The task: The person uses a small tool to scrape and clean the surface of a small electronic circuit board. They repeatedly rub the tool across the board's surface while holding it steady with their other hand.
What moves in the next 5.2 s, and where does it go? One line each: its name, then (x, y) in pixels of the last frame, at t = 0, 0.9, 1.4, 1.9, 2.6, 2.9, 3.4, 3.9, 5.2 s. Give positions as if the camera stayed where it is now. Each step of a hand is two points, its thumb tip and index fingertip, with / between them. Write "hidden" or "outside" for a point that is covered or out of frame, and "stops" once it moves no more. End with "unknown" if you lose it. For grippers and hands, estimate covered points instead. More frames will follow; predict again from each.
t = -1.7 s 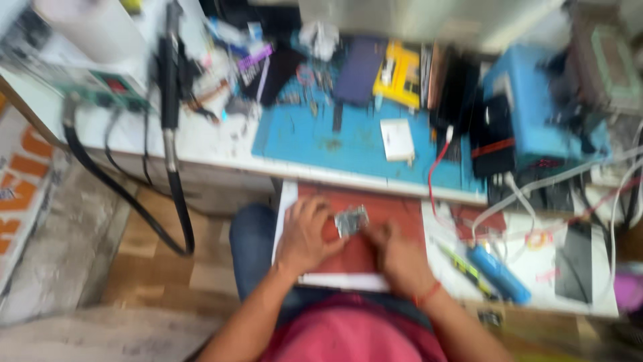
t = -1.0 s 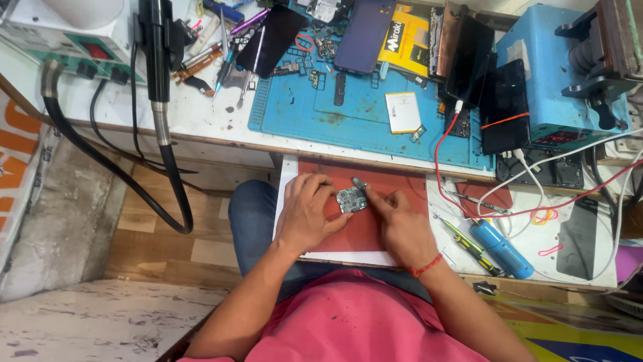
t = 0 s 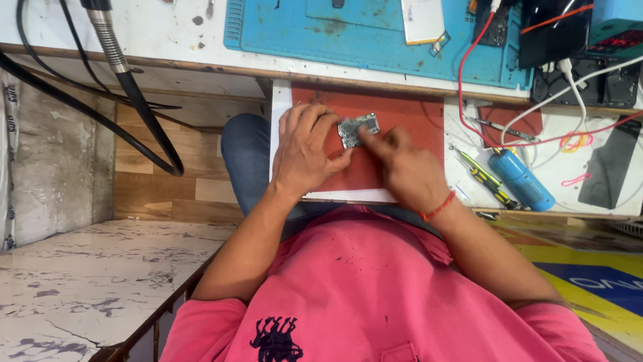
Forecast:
purple and mint-green toothbrush: (358, 130) (372, 120) (346, 126) (379, 114) (368, 126) (368, 120) (362, 133) (414, 116) (371, 131)
right hand: (382, 158)/(360, 132) (392, 161)/(372, 132) (380, 164)/(355, 132) (401, 154)/(384, 125) (393, 156)/(372, 127) (393, 151)/(376, 126) (392, 158)/(370, 132) (419, 139)/(416, 111) (380, 160)/(372, 136)

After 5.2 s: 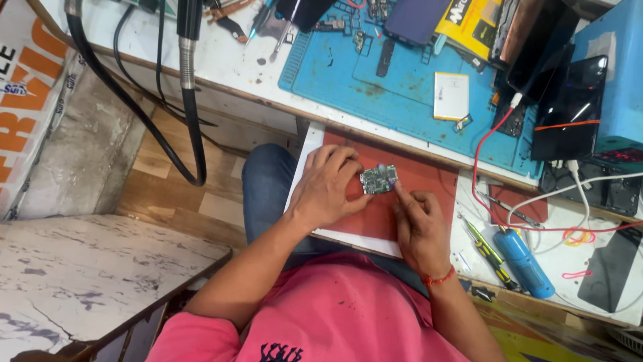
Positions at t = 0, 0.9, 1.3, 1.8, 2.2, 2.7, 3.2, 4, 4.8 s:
purple and mint-green toothbrush: (393, 181) (385, 186) (371, 183) (481, 185) (385, 184) (383, 181) (386, 186) (384, 172) (391, 192)
right hand: (396, 209)/(394, 186) (399, 214)/(390, 186) (384, 212)/(374, 184) (477, 194)/(500, 160) (401, 213)/(391, 184) (408, 229)/(387, 190) (402, 219)/(388, 180) (403, 209)/(384, 177) (359, 221)/(350, 208)

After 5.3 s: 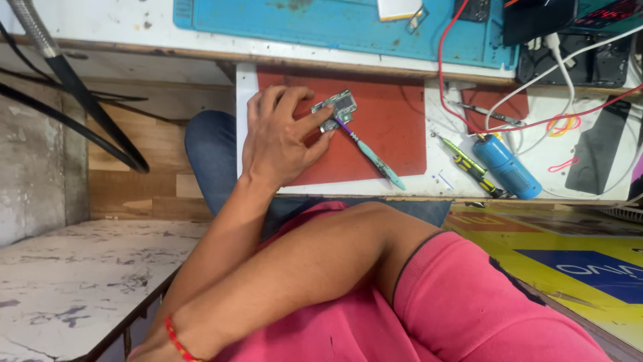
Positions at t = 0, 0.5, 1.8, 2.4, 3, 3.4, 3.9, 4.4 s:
purple and mint-green toothbrush: (364, 149) (364, 149) (354, 119) (338, 120) (360, 101) (341, 129) (345, 132) (358, 117)
left hand: (327, 137)/(329, 113) (328, 134)/(328, 109) (332, 142)/(312, 108) (327, 140)/(308, 104) (328, 139)/(311, 106) (326, 139)/(312, 106) (330, 136)/(317, 98) (329, 141)/(315, 109)

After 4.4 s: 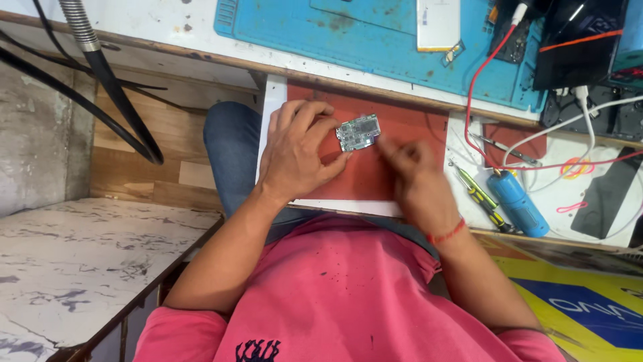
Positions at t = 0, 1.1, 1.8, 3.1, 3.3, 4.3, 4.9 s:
purple and mint-green toothbrush: (375, 138) (349, 144) (365, 150) (360, 146) (377, 125) (361, 142) (363, 129)
right hand: (401, 181)/(376, 149) (387, 169)/(366, 139) (394, 177)/(368, 143) (392, 179)/(369, 148) (392, 173)/(374, 143) (394, 183)/(368, 144) (389, 172)/(369, 137)

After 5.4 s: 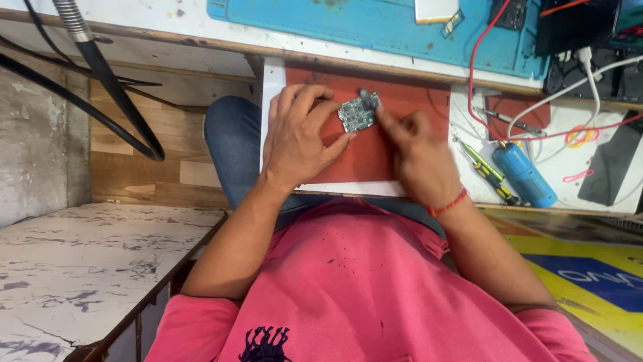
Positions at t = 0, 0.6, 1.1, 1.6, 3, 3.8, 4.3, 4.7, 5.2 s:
purple and mint-green toothbrush: (372, 105) (365, 127) (362, 127) (356, 130) (368, 108) (380, 104) (372, 105) (373, 133) (359, 125)

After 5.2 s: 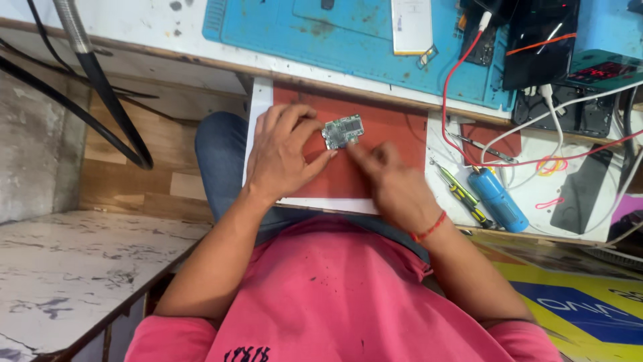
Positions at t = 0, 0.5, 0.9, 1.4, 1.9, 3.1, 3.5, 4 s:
purple and mint-green toothbrush: (346, 142) (342, 134) (346, 126) (330, 127) (346, 136) (359, 131) (356, 141) (342, 154)
right hand: (384, 169)/(359, 135) (372, 164)/(349, 133) (373, 163)/(350, 133) (362, 166)/(341, 134) (366, 169)/(347, 136) (379, 172)/(358, 143) (384, 175)/(360, 146) (380, 178)/(357, 149)

